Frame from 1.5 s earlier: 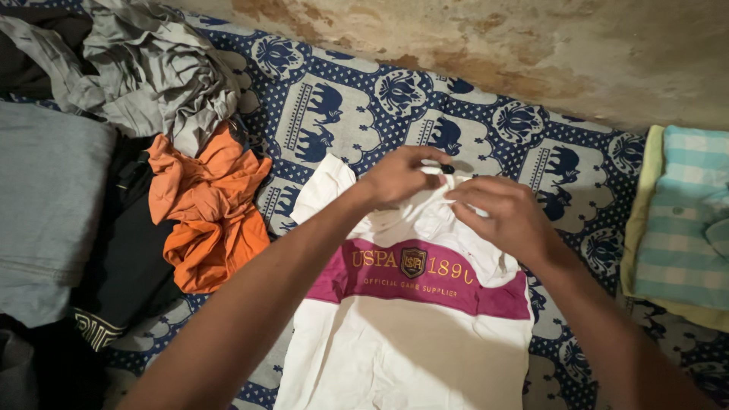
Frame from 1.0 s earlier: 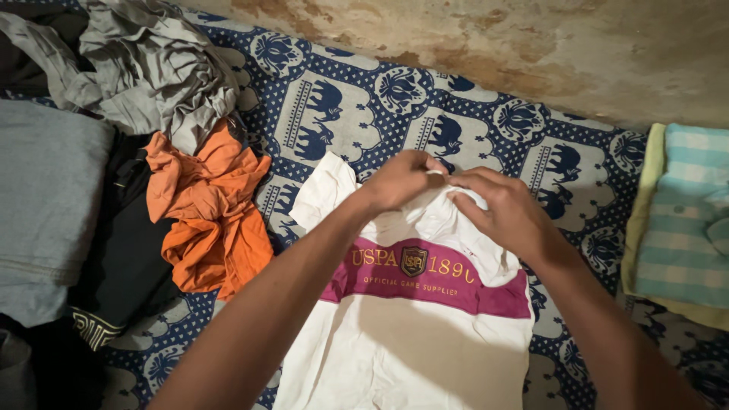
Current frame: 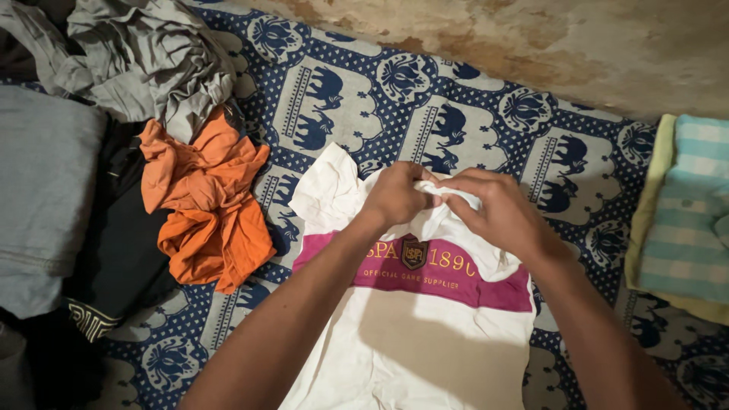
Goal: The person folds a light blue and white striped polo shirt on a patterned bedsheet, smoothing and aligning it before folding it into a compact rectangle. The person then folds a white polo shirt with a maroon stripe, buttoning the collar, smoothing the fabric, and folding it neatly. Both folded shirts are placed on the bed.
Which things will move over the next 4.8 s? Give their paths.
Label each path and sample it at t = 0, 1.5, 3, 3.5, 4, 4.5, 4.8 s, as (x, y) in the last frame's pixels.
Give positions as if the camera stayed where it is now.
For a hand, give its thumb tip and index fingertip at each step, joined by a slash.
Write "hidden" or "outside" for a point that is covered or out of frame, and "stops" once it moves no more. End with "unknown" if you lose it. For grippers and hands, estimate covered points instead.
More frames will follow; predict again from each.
left hand: (439, 202)/(433, 187) (430, 191)/(426, 182) (432, 185)/(427, 171) (429, 183)/(431, 183) (448, 195)/(432, 171) (445, 208)/(451, 193) (445, 212)/(455, 195)
right hand: (447, 198)/(437, 185) (444, 204)/(444, 188) (447, 189)/(446, 178) (445, 189)/(453, 176) (450, 186)/(466, 186) (459, 195)/(473, 193) (457, 198)/(474, 196)

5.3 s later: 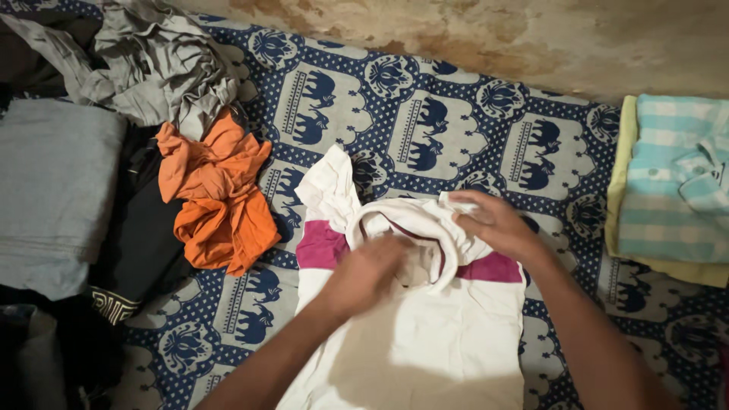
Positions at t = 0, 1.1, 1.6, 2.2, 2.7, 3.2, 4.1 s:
white polo shirt with maroon stripe: (410, 302) (397, 285) outside hidden hidden hidden hidden
left hand: (396, 268)/(406, 247) (374, 167)/(348, 115) unknown
right hand: (454, 221)/(448, 197) (533, 189)/(512, 145) unknown

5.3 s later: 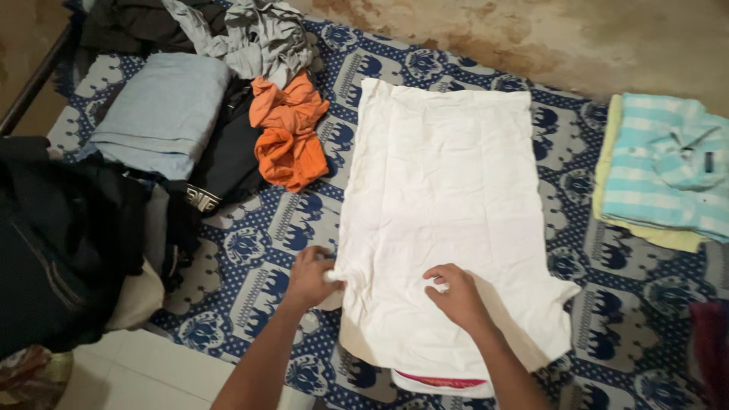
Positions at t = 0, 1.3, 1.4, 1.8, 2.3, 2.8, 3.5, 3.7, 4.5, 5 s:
white polo shirt with maroon stripe: (447, 225) (465, 215) (470, 220) (473, 232) (467, 246) (464, 250) (470, 240) (470, 237) stops
left hand: (344, 285)/(338, 262) (389, 97)/(384, 98) (393, 92)/(387, 97) (425, 146)/(410, 131) (406, 401)/(404, 346) (419, 290)/(413, 285) (434, 269)/(426, 260) (439, 269)/(424, 258) (425, 294)/(427, 261) (415, 299)/(421, 256)
right hand: (430, 289)/(430, 277) (420, 298)/(426, 289) (437, 304)/(444, 296) (475, 286)/(492, 279) (434, 324)/(475, 319) (417, 315)/(430, 300) (435, 320)/(438, 308) (437, 323)/(439, 310) (442, 267)/(445, 253) (415, 282)/(431, 260)

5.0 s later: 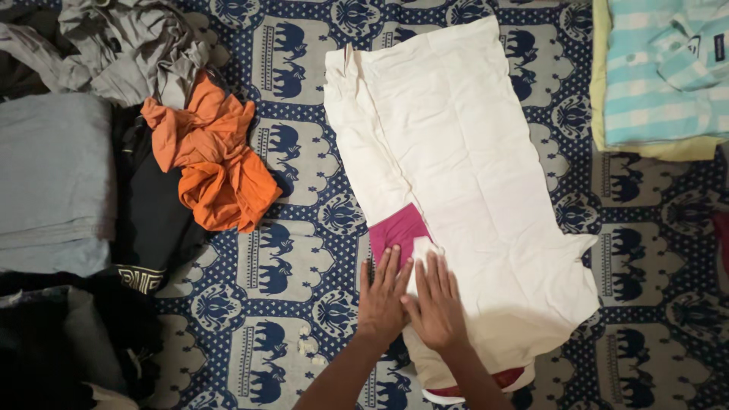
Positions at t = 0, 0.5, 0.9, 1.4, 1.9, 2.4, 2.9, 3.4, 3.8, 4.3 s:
white polo shirt with maroon stripe: (459, 211) (442, 198) (438, 176) (441, 167) (441, 172) (443, 180) (445, 203) (443, 205) (453, 140) outside
left hand: (417, 303)/(409, 253) (336, 140)/(318, 117) (315, 79)/(316, 66) (334, 77)/(334, 64) (277, 27)/(276, 17) (390, 245)/(385, 228) (423, 346)/(413, 330) (387, 360)/(379, 364) (304, 303)/(343, 246) unknown
right hand: (412, 289)/(423, 259) (389, 192)/(395, 170) (326, 95)/(340, 55) (347, 56)/(354, 41) (355, 54)/(372, 30) (424, 172)/(427, 154) (526, 302)/(571, 290) (536, 307)/(558, 276) outside unknown

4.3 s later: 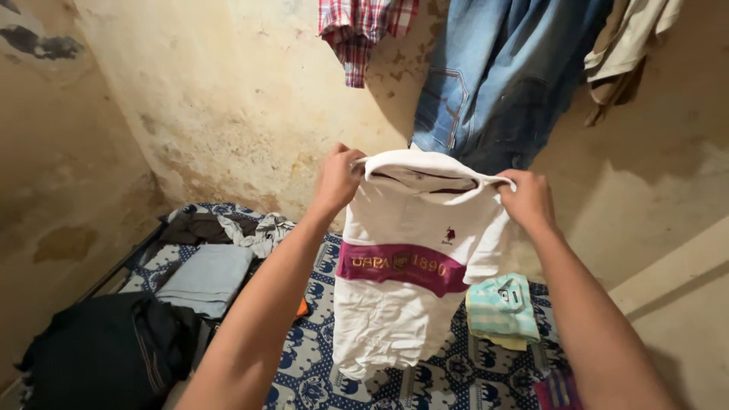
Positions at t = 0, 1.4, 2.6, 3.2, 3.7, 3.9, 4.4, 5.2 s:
white polo shirt with maroon stripe: (403, 264) (398, 306) (389, 272) (389, 355) (389, 355) (391, 348) (387, 357) (394, 360)
left hand: (359, 167)/(363, 159) (325, 277)/(330, 275) (320, 287)/(326, 277) (338, 343)/(335, 325) (348, 278)/(347, 264) (357, 273)/(356, 257) (341, 294)/(343, 293) (356, 271)/(357, 271)
right hand: (502, 184)/(496, 176) (478, 296)/(476, 296) (478, 318)/(479, 309) (432, 344)/(433, 334) (415, 287)/(413, 286) (411, 277)/(407, 274) (412, 306)/(411, 302) (423, 280)/(431, 279)

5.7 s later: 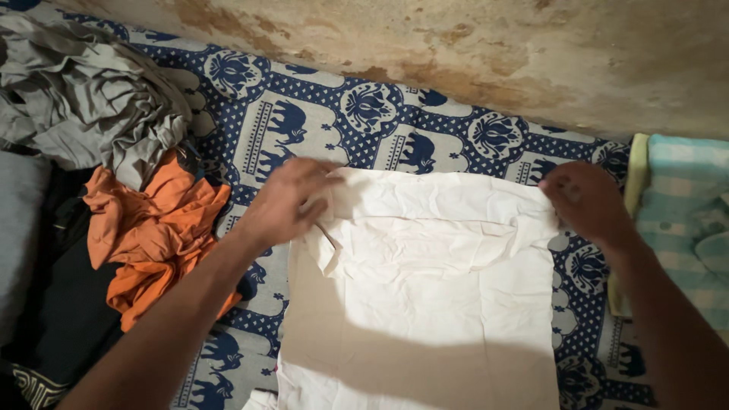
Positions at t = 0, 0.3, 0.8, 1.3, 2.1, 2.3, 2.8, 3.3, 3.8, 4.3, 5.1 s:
white polo shirt with maroon stripe: (421, 319) (419, 321) (421, 319) (424, 318) (427, 318) (423, 320) (417, 321) (419, 313) (419, 300) (421, 310) (420, 307)
left hand: (326, 204)/(348, 174) (307, 244)/(316, 235) (291, 191)/(294, 177) (303, 179)/(299, 172) (454, 199)/(465, 183) (449, 210)/(461, 195) (454, 190)/(459, 177) (452, 162)/(456, 154) (437, 164)/(454, 151) (435, 215)/(433, 180) (328, 251)/(318, 236)
right hand: (539, 185)/(544, 182) (537, 240)/(534, 228) (545, 227)/(547, 209) (549, 226)/(559, 193) (560, 205)/(574, 219) (565, 228)/(560, 226) (566, 216)/(558, 217) (578, 176)/(581, 174) (476, 241)/(500, 205) (473, 300)/(498, 261) (510, 223)/(551, 195)

